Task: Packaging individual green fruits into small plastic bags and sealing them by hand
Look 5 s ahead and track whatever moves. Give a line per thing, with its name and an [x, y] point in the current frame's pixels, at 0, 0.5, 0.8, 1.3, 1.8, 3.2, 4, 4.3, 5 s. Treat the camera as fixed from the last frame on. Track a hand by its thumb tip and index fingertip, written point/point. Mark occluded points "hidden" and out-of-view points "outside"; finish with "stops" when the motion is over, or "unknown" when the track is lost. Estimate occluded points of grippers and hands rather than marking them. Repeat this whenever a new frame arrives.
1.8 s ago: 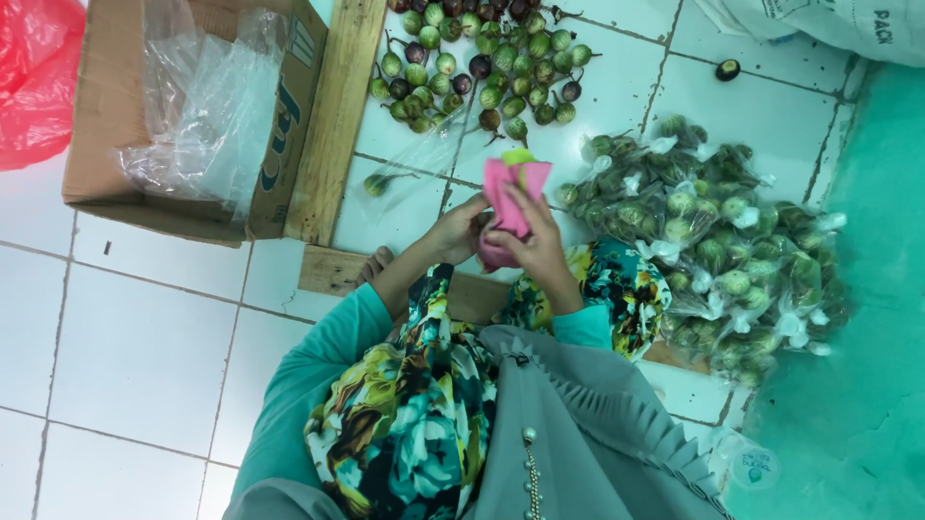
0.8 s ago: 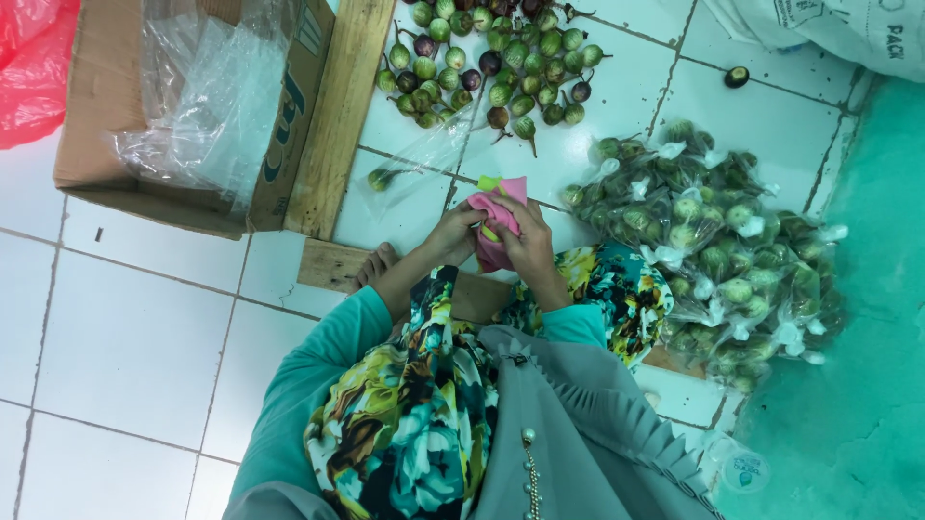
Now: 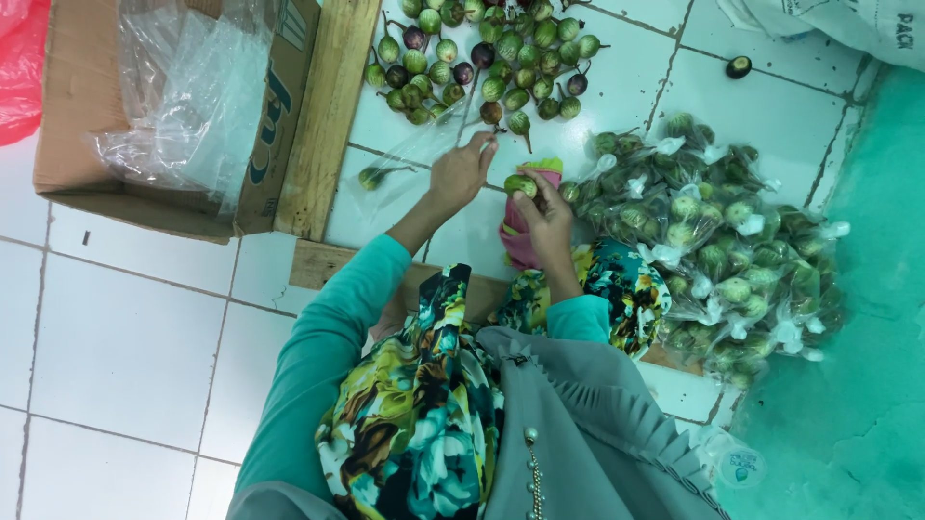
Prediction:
pink cloth: [526, 220] [531, 223] [531, 223] [531, 223] [531, 223] [526, 187] [516, 197] [522, 208] [543, 202]
small clear plastic bag: [412, 152] [402, 165] [409, 198] [422, 185] [386, 209] [329, 156] stops
small green fruit: [370, 178] [371, 183] [377, 188] [419, 194] [401, 203] [366, 175] stops
small green fruit: [519, 186] [523, 182] [500, 180] [447, 182] [406, 212] hidden [390, 197] stops
left hand: [496, 146]/[493, 140] [477, 146]/[478, 140] [472, 203]/[466, 200] [428, 209]/[427, 202] [350, 212]/[348, 199] [510, 49]/[497, 13] [501, 186]/[499, 182] [491, 213]/[499, 197] [494, 202]/[489, 179]
right hand: [518, 189]/[527, 164] [525, 187]/[541, 162] [504, 190]/[512, 162] [440, 188]/[428, 160] [427, 215]/[410, 199] [513, 232]/[493, 202] [485, 217]/[499, 175] [530, 210]/[522, 214] [540, 199]/[553, 180]

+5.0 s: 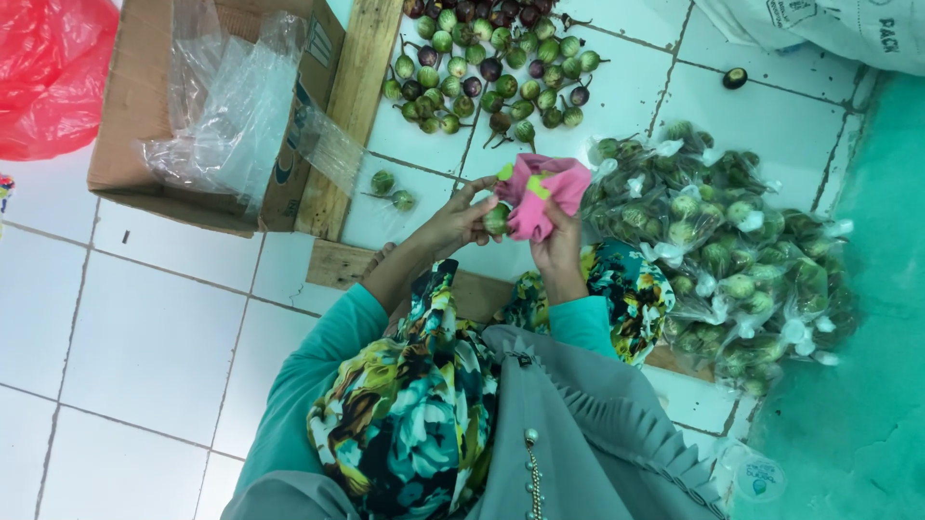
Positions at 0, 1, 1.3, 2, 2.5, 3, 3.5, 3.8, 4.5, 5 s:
pink cloth: [542, 195] [493, 205] stops
small clear plastic bag: [351, 166] [351, 166] [351, 164] [431, 173] [439, 184] [433, 171] [428, 165] [417, 167] [382, 151] [433, 173]
small green fruit: [382, 182] [382, 182] [382, 182] [414, 194] [422, 193] [422, 188] [413, 190] [408, 192] hidden hidden
small green fruit: [403, 199] [403, 199] [403, 199] [419, 189] hidden hidden hidden [417, 183] hidden hidden
small green fruit: [497, 220] [462, 223] [477, 219] [501, 197] [470, 179] [453, 171] [439, 163] [426, 172] [383, 150] [436, 183]
left hand: [497, 199]/[494, 181] [456, 200]/[473, 202] [361, 174]/[355, 185] [418, 173]/[415, 170] [428, 179]/[428, 175] [422, 167]/[413, 168] [424, 163]/[420, 175] [408, 154]/[406, 171] [366, 144]/[375, 161] [454, 198]/[454, 150]
right hand: [544, 202]/[556, 184] [477, 216]/[477, 234] [492, 207]/[491, 228] [528, 189]/[525, 198] [486, 172]/[486, 171] [468, 153]/[476, 160] [446, 151]/[452, 152] [427, 151]/[438, 156] [400, 172]/[406, 170] [435, 173]/[436, 172]

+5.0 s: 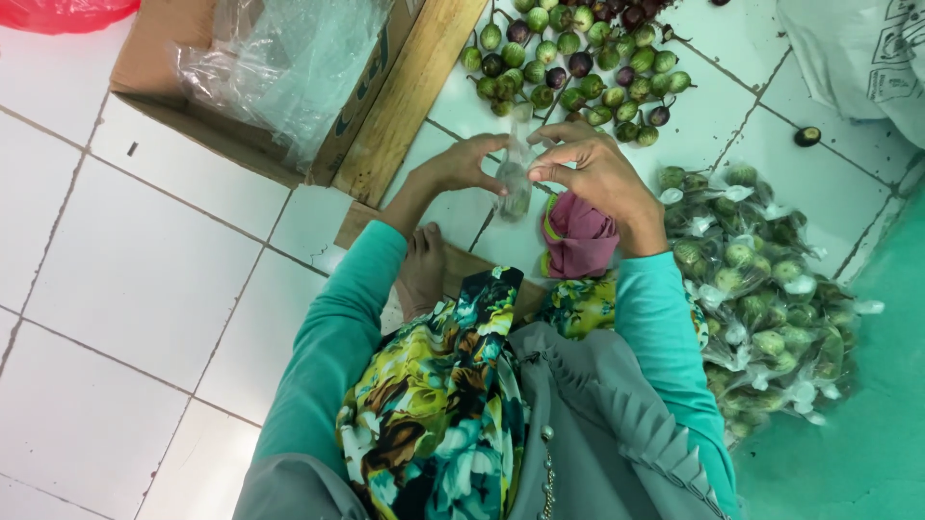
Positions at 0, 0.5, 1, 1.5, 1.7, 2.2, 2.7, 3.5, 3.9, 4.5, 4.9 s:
small clear plastic bag: [516, 170] [535, 179] [539, 182] [528, 159] [530, 155] [546, 173] [528, 168] [523, 171] [529, 181] [549, 164] [559, 207]
small green fruit: [512, 179] [521, 182] [521, 199] [515, 179] [516, 179] hidden hidden hidden hidden hidden hidden
left hand: [519, 197]/[527, 145] [518, 209]/[522, 186] [517, 222]/[517, 195] [538, 193]/[532, 172] [540, 188]/[536, 172] [536, 190]/[536, 178] [539, 189]/[540, 183] [541, 202]/[538, 182] [541, 206]/[529, 170] [564, 202]/[562, 189] [548, 199]/[549, 195]
right hand: [529, 175]/[529, 174] [558, 171]/[567, 175] [552, 177]/[559, 186] [539, 208]/[556, 172] [544, 210]/[557, 184] [525, 213]/[551, 186] [541, 209]/[571, 188] [550, 210]/[555, 213] [542, 215]/[580, 180] [539, 222]/[565, 190] [545, 209]/[548, 202]

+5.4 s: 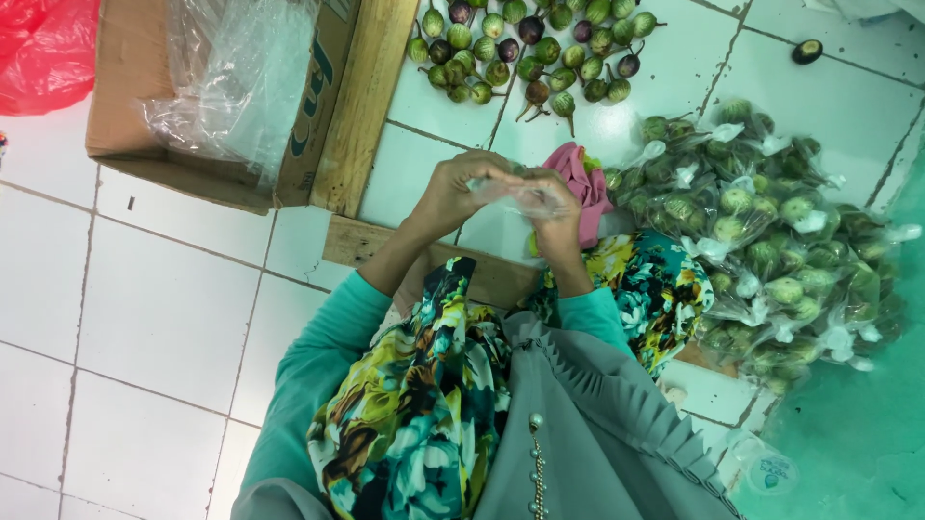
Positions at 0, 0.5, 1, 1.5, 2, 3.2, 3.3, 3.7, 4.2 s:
small clear plastic bag: [513, 199] [520, 183] [513, 187] [520, 206] [527, 221] [507, 214] [507, 218] [501, 221] [496, 218]
left hand: [515, 189]/[517, 187] [529, 175]/[534, 164] [500, 208]/[499, 186] [522, 231]/[514, 235] [533, 248]/[506, 268] [511, 220]/[495, 246] [511, 220]/[493, 246] [510, 217]/[499, 241] [509, 205]/[504, 225]
right hand: [510, 189]/[514, 184] [515, 193]/[515, 186] [511, 188]/[514, 182] [533, 175]/[542, 169] [539, 184]/[543, 177] [531, 194]/[542, 200] [534, 198]/[546, 171] [547, 200]/[541, 201] [527, 196]/[519, 195]

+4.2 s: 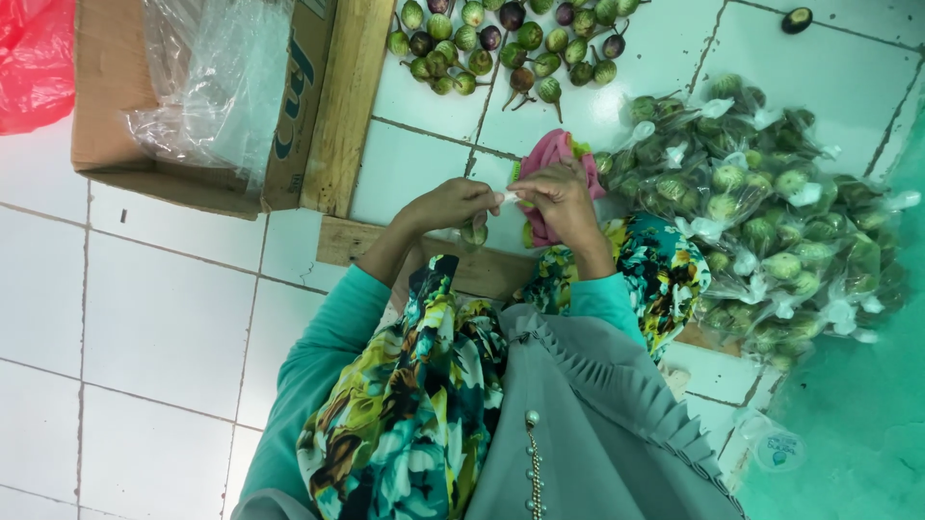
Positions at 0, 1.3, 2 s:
small clear plastic bag: [488, 212] [647, 193] [807, 305]
left hand: [500, 199]/[497, 219] [604, 142]/[607, 133] [782, 307]/[802, 266]
right hand: [519, 188]/[511, 188] [638, 212]/[625, 209] [819, 319]/[854, 328]

